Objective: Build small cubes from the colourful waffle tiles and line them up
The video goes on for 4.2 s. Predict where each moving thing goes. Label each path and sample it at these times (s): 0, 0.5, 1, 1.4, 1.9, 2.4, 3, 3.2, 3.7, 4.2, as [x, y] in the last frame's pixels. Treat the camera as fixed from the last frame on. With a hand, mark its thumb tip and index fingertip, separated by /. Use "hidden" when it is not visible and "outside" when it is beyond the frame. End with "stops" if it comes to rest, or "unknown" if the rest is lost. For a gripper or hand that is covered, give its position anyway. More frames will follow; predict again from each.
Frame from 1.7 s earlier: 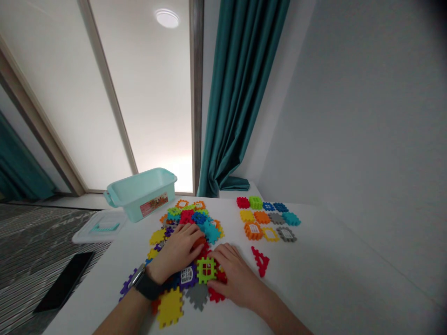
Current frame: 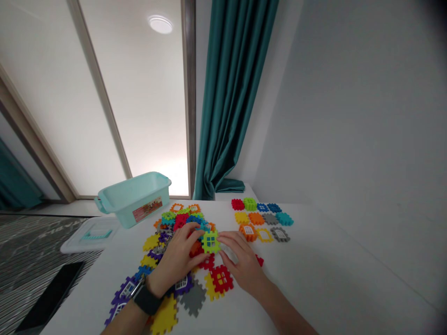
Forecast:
left hand: [206, 253]/[206, 235] [206, 255]/[207, 236] [207, 257]/[207, 235] [200, 251]/[206, 236] [200, 249]/[206, 238] [205, 259]/[206, 237] [203, 255]/[206, 238] [203, 252]/[205, 242] [197, 250]/[206, 239] [204, 257]/[207, 239]

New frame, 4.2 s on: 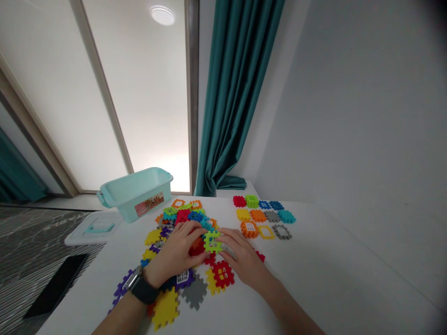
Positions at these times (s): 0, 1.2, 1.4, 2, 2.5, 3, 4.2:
lime green window waffle tile: [213, 242] [212, 240] [211, 240] [212, 239] [214, 252] [215, 248] [220, 241]
left hand: [205, 252]/[209, 235] [207, 251]/[207, 232] [208, 251]/[206, 232] [206, 252]/[207, 232] [206, 242]/[205, 250] [206, 242]/[207, 249] [208, 254]/[212, 235]
right hand: [223, 252]/[214, 243] [224, 248]/[216, 247] [224, 248]/[216, 248] [224, 249]/[217, 249] [222, 243]/[223, 251] [224, 245]/[221, 250] [226, 253]/[221, 244]

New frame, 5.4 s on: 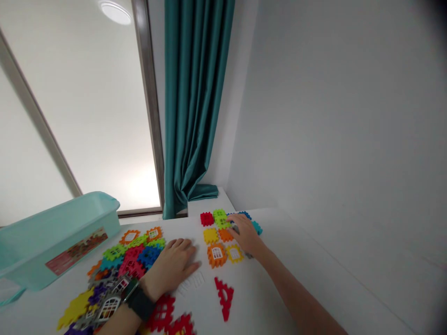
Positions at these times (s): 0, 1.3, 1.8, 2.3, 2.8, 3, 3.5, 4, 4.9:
lime green window waffle tile: [223, 222] [221, 215] stops
left hand: [197, 264]/[197, 257] [192, 264]/[198, 256] [192, 265]/[199, 256] [192, 266]/[198, 256] [191, 266]/[196, 255] [187, 266]/[191, 257] [155, 284]/[164, 269] [136, 308]/[137, 298] [134, 315]/[136, 321]
right hand: [230, 229]/[226, 224] [225, 217]/[222, 213] [225, 218]/[222, 214] [224, 218]/[221, 213] [210, 229]/[204, 223] [203, 237]/[197, 232] [188, 262]/[181, 261] [177, 295]/[168, 298] [179, 305]/[171, 313]

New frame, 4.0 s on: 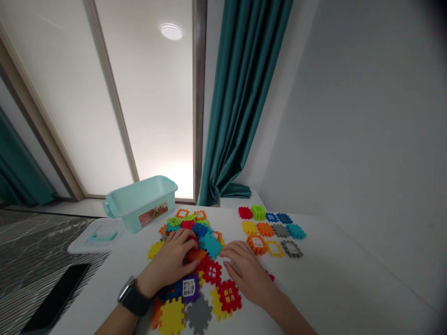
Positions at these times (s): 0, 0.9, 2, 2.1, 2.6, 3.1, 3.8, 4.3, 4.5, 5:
solid orange waffle tile: [196, 256] [196, 259] [225, 267] [225, 267] [220, 260] [219, 263] [219, 263] [219, 258] [218, 257] [216, 264]
left hand: [196, 262]/[196, 255] [195, 265]/[198, 269] [213, 279]/[220, 257] [213, 279]/[220, 258] [206, 272]/[213, 251] [211, 273]/[214, 253] [208, 270]/[215, 249] [210, 268]/[212, 257] [205, 262]/[212, 250] [204, 263]/[214, 253]
right hand: [227, 262]/[220, 262] [228, 270]/[222, 274] [231, 260]/[227, 259] [231, 258]/[228, 258] [229, 273]/[223, 251] [227, 276]/[222, 254] [230, 277]/[221, 260] [229, 274]/[222, 261] [229, 273]/[222, 259] [228, 273]/[221, 268]

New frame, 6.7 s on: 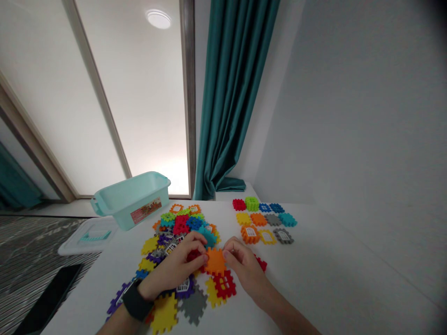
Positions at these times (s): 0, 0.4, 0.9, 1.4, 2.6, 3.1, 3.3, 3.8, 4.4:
solid orange waffle tile: [215, 261] [214, 255] [213, 254] [214, 250] [218, 248] [236, 242] [250, 237] [263, 217] [260, 217]
left hand: [206, 256]/[205, 265] [205, 255]/[205, 258] [208, 263]/[208, 256] [206, 263]/[207, 242] [212, 262]/[210, 242] [231, 256]/[228, 237] [241, 251]/[240, 232] [242, 249]/[238, 238] [239, 255]/[237, 239]
right hand: [223, 249]/[227, 261] [224, 252]/[223, 259] [227, 258]/[218, 261] [222, 261]/[219, 253] [223, 259]/[220, 251] [240, 252]/[235, 243] [253, 248]/[250, 237] [269, 224]/[265, 217] [263, 222]/[259, 216]

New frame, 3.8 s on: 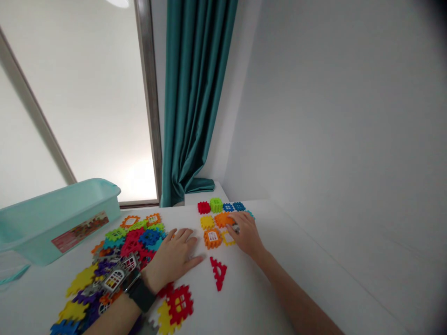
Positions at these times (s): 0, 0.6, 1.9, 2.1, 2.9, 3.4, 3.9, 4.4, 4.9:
solid turquoise waffle tile: [163, 253] [163, 253] [163, 253] [163, 253] [163, 253] [163, 253] [161, 255] [161, 271] [159, 266]
left hand: [203, 257]/[199, 246] [200, 264]/[199, 247] [200, 265]/[198, 247] [199, 263]/[198, 247] [155, 259]/[159, 253] [141, 268]/[149, 258] [143, 267]/[151, 259] [158, 282]/[164, 254] [153, 281]/[156, 258]
right hand: [230, 225]/[227, 218] [225, 223]/[222, 218] [226, 224]/[221, 218] [223, 229]/[217, 223] [201, 248]/[193, 247] [169, 258]/[167, 244] [173, 251]/[164, 247] [172, 256]/[172, 245] [174, 259]/[168, 256]

